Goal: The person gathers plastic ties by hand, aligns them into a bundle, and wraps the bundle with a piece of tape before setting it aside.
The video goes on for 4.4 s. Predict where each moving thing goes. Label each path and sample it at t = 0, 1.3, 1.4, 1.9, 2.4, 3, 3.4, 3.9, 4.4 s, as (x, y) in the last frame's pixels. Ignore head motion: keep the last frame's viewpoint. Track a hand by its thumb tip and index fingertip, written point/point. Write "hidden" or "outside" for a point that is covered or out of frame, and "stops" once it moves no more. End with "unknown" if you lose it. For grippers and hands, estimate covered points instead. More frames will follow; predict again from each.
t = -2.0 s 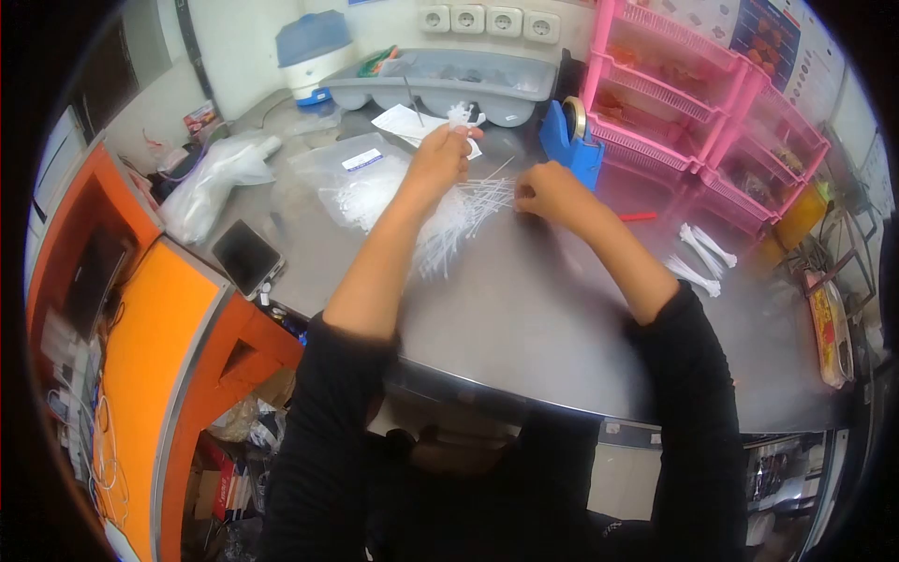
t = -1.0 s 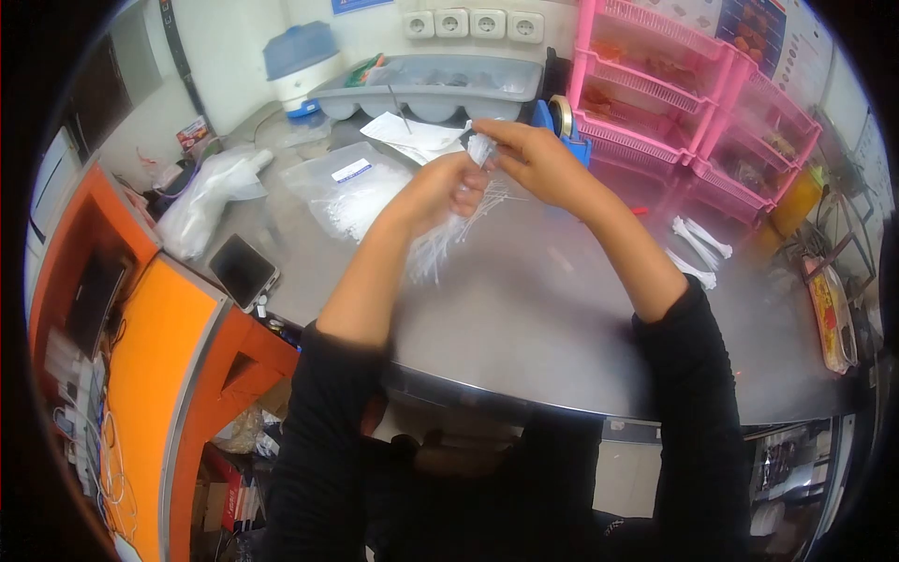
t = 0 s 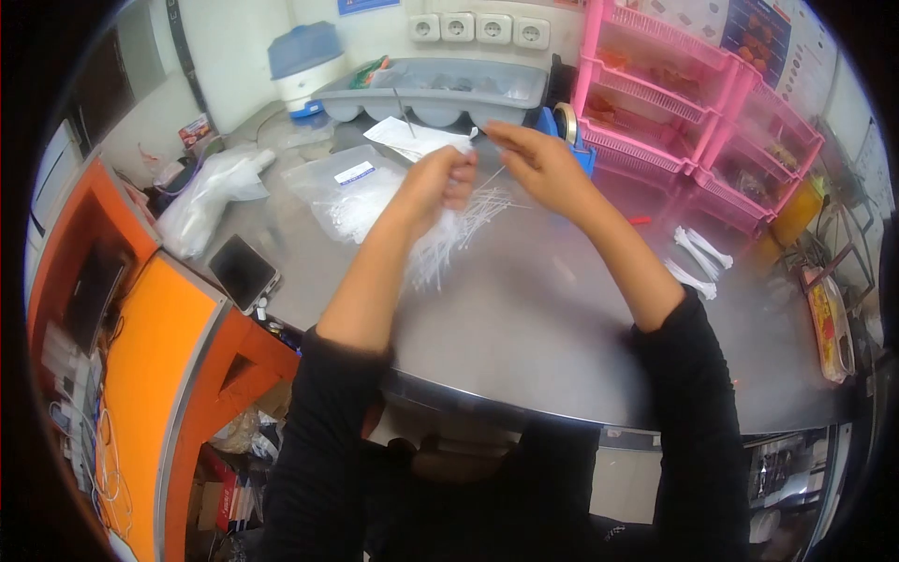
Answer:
bundle of white plastic ties: (455, 163) (446, 143) (399, 152) (387, 161) (396, 159) (367, 185) (352, 235) (369, 214) (429, 209)
left hand: (462, 158)/(465, 165) (459, 136)/(466, 149) (400, 129)/(412, 138) (365, 122)/(373, 125) (370, 114)/(383, 117) (363, 154)/(378, 152) (343, 209)/(350, 209) (367, 189)/(374, 192) (435, 183)/(442, 188)
right hand: (503, 163)/(487, 143) (509, 127)/(510, 124) (516, 162)/(518, 158) (435, 206)/(438, 204) (445, 192)/(444, 192) (472, 160)/(472, 162) (472, 178)/(470, 177) (465, 153)/(460, 145) (446, 171)/(442, 161)

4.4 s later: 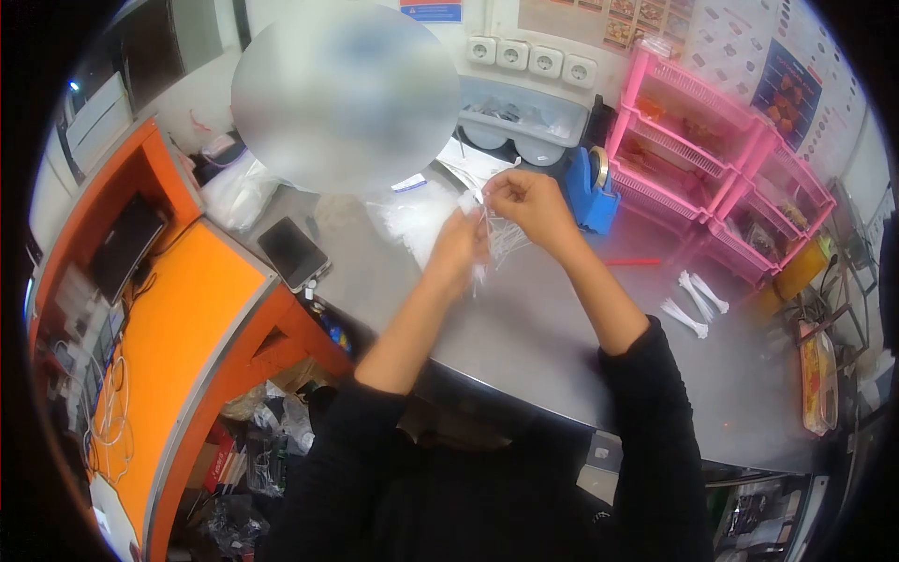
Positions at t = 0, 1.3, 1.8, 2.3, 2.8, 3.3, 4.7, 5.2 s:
bundle of white plastic ties: (472, 230) (478, 244) (463, 236) (420, 234) (445, 241) (426, 246) (465, 256) (461, 256)
left hand: (480, 210)/(485, 215) (478, 214)/(487, 219) (466, 215)/(473, 220) (421, 208)/(432, 212) (443, 216)/(455, 217) (418, 218)/(430, 222) (459, 225)/(468, 231) (457, 226)/(467, 227)
right hand: (491, 202)/(489, 193) (498, 219)/(497, 221) (511, 257)/(514, 253) (488, 296)/(485, 290) (466, 232)/(463, 226) (477, 254)/(473, 251) (551, 229)/(552, 224) (573, 235)/(573, 230)

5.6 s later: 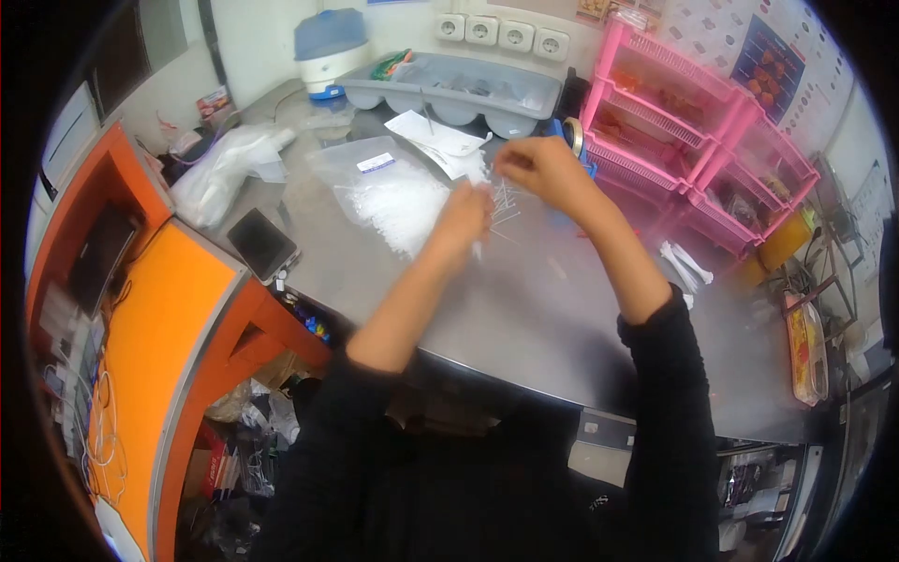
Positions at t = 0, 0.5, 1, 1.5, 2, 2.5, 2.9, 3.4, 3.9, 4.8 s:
bundle of white plastic ties: (473, 201) (476, 168) (468, 174) (463, 173) (472, 139) (455, 153) (449, 133) (446, 153) (446, 130) (443, 164)
left hand: (485, 188)/(491, 194) (483, 148)/(486, 153) (477, 158)/(483, 165) (458, 148)/(464, 155) (480, 141)/(481, 151) (467, 150)/(473, 156) (463, 148)/(467, 155) (454, 144)/(458, 152) (455, 145)/(459, 153) (437, 144)/(446, 149)
right hand: (509, 173)/(506, 167) (527, 186)/(532, 186) (484, 166)/(488, 174) (511, 202)/(520, 199) (536, 167)/(531, 159) (505, 182)/(506, 179) (509, 182)/(510, 180) (502, 182)/(502, 178) (505, 185)/(506, 182) (469, 169)/(467, 175)

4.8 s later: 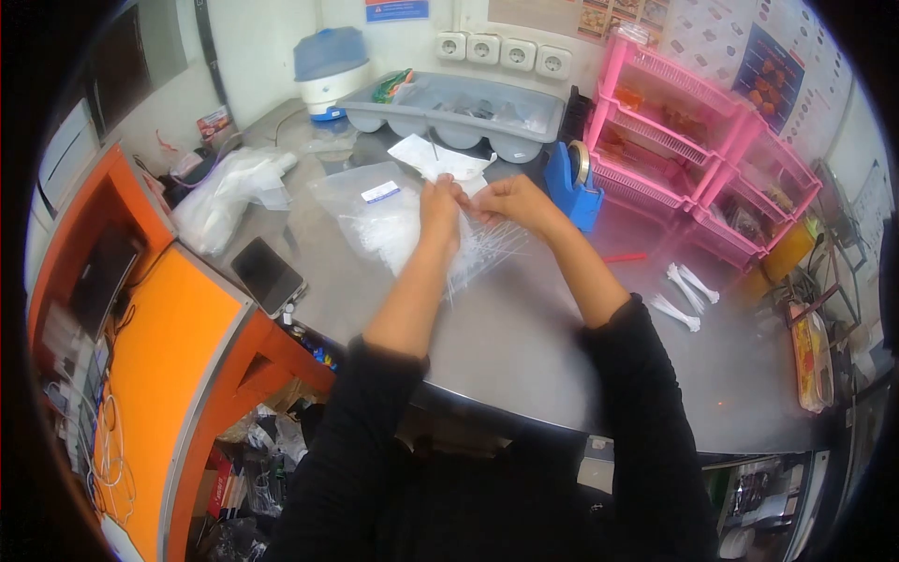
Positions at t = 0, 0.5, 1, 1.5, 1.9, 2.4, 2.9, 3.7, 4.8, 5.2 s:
bundle of white plastic ties: (449, 194) (449, 198) (456, 203) (450, 199) (466, 193) (500, 188) (502, 194) (503, 203) (501, 207) (515, 218)
left hand: (443, 174)/(452, 179) (446, 179)/(455, 182) (443, 168)/(455, 171) (446, 173)/(454, 176) (473, 183)/(480, 189) (505, 194)/(513, 204) (512, 199)/(513, 206) (501, 207)/(498, 215) (503, 209)/(499, 212) (511, 216)/(513, 216)
right hand: (477, 201)/(474, 207) (520, 212)/(517, 209) (487, 201)/(485, 209) (529, 219)/(526, 216) (543, 231)/(542, 229) (529, 182)/(528, 179) (520, 198)/(504, 164) (515, 207)/(495, 179) (508, 198)/(496, 186) (508, 198)/(521, 206)

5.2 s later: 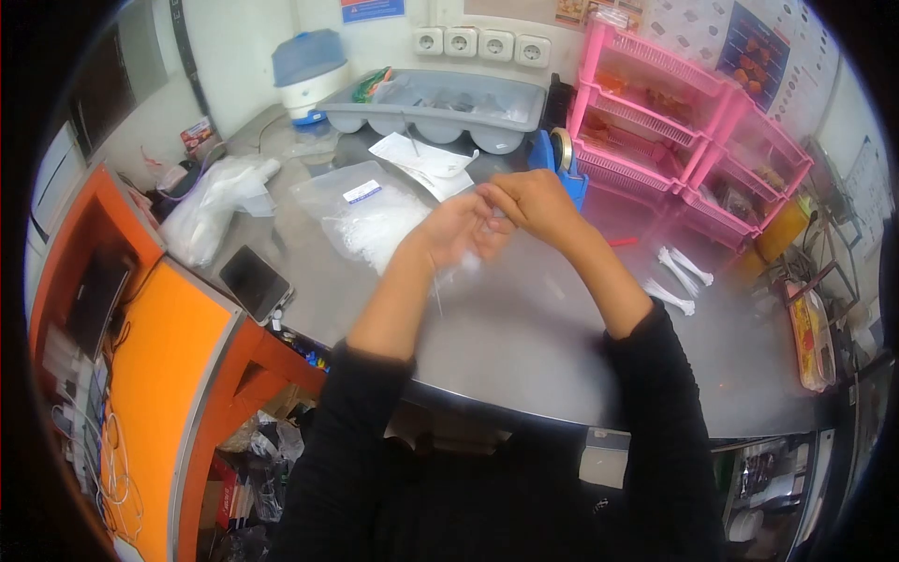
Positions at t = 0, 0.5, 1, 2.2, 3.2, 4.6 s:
bundle of white plastic ties: (494, 209) (509, 209) (510, 186) (503, 183) (531, 201) (586, 264)
piece of clear tape: hidden hidden hidden (571, 195) (538, 203) (601, 258)
left hand: (491, 207)/(493, 207) (506, 196)/(510, 220) (510, 188)/(508, 211) (500, 185)/(499, 204) (525, 208)/(513, 218) (583, 252)/(566, 281)
right hand: (486, 189)/(501, 197) (502, 175)/(513, 178) (583, 119)/(571, 132) (572, 188)/(569, 193) (540, 203)/(542, 220) (597, 259)/(592, 250)

